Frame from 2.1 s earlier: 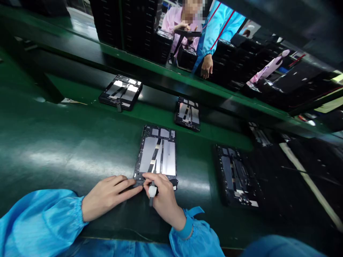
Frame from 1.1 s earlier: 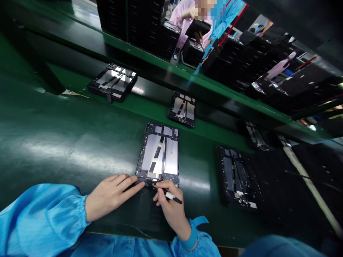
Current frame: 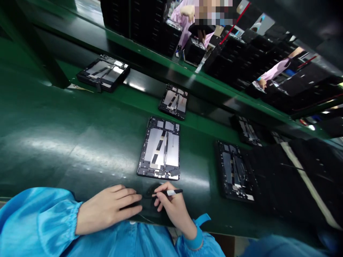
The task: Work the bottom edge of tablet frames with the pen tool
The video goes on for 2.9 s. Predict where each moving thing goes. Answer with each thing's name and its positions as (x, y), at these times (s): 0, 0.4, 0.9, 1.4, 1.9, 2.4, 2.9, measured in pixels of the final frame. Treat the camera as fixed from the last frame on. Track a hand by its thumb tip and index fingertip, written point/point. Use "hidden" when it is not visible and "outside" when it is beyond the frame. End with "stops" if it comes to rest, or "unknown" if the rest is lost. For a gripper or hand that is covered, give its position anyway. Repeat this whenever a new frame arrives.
black pen tool with white band: (169, 193) (160, 197) (168, 156) (160, 153) (161, 154) (174, 162) (174, 164)
left hand: (130, 206)/(141, 205) (135, 213)/(143, 211) (132, 180)/(143, 181) (131, 175)/(141, 174) (131, 176)/(141, 173) (129, 174)/(144, 173) (129, 175)/(145, 173)
right hand: (155, 191)/(155, 193) (146, 201)/(149, 204) (154, 157)/(160, 160) (146, 157)/(152, 160) (145, 157)/(152, 161) (161, 161)/(164, 165) (162, 163)/(165, 167)

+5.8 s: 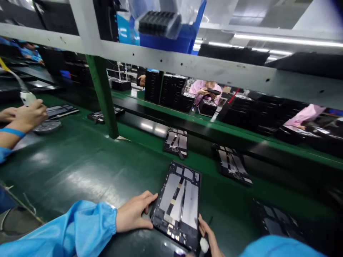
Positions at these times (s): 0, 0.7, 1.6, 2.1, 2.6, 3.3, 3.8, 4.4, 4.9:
black pen tool with white band: (205, 241) (187, 244) (176, 233) (177, 234) (193, 244) (190, 246) (206, 242) (192, 253) (200, 217)
open tablet frame: (178, 205) (181, 195) stops
left hand: (151, 228)/(160, 195) (161, 221)/(162, 225) (158, 222)/(163, 225) (150, 221)/(164, 224) (150, 222)/(164, 222) (148, 223)/(163, 225) outside outside (157, 242)/(167, 246)
right hand: (191, 243)/(198, 219) (176, 228)/(170, 217) (173, 228)/(167, 210) (173, 225)/(166, 212) (179, 232)/(175, 230) (176, 235)/(171, 233) (189, 235)/(187, 237) (176, 249)/outside (185, 211)/(191, 220)

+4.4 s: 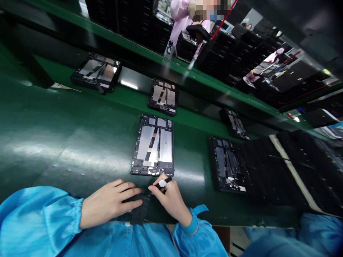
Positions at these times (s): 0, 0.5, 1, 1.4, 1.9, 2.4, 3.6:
black pen tool with white band: (162, 183) (170, 159) (160, 156) (160, 156) (159, 155) (166, 156) (167, 162)
left hand: (131, 200)/(143, 202) (131, 186)/(141, 186) (129, 176)/(134, 175) (128, 177)/(134, 175) (127, 177)/(134, 175) (122, 176)/(137, 173) (127, 174)/(141, 171)
right hand: (149, 185)/(152, 189) (156, 159)/(162, 163) (145, 157)/(151, 161) (145, 157)/(151, 160) (145, 157)/(151, 160) (153, 154)/(158, 160) (156, 160)/(158, 165)

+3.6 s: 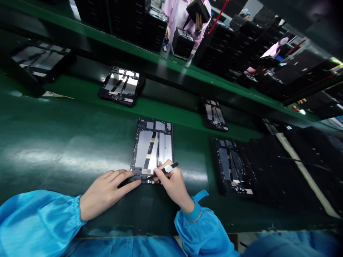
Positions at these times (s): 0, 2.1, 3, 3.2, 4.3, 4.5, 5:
black pen tool with white band: (167, 169) (172, 159) (156, 188) (151, 185) (147, 186) (147, 185) (158, 192)
open tablet frame: (121, 86) (143, 159) (153, 151) stops
left hand: (125, 184)/(140, 180) (128, 155)/(129, 142) (133, 179)/(136, 177) (133, 178)/(136, 179) (114, 185)/(133, 182) stops
right hand: (155, 168)/(158, 173) (166, 153)/(170, 144) (147, 182)/(143, 172) (141, 179)/(136, 172) (142, 179)/(133, 170) (141, 179)/(134, 169) (146, 186)/(142, 184)

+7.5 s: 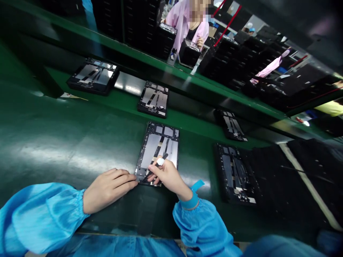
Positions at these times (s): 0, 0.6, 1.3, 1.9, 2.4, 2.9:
black pen tool with white band: (160, 162) (158, 161) (172, 171) (171, 172) (171, 172) (177, 172)
left hand: (129, 185)/(137, 183) (127, 185)/(137, 183) (126, 183)/(140, 181) (125, 182)/(143, 180) (126, 182)/(145, 179) (142, 186)/(147, 181)
right hand: (145, 165)/(151, 168) (143, 165)/(149, 168) (159, 169)/(161, 173) (159, 172)/(161, 175) (159, 171)/(161, 175) (168, 168)/(169, 173)

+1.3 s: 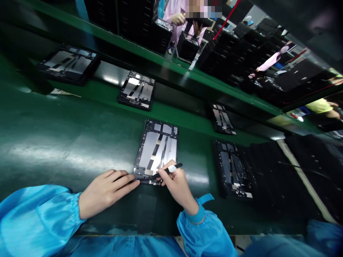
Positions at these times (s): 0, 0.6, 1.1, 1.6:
left hand: (123, 183)/(138, 180) (123, 182)/(141, 179) (124, 182)/(143, 179) (141, 186)/(145, 180)
right hand: (157, 168)/(160, 172) (157, 170)/(160, 174) (157, 169)/(160, 174) (167, 166)/(168, 171)

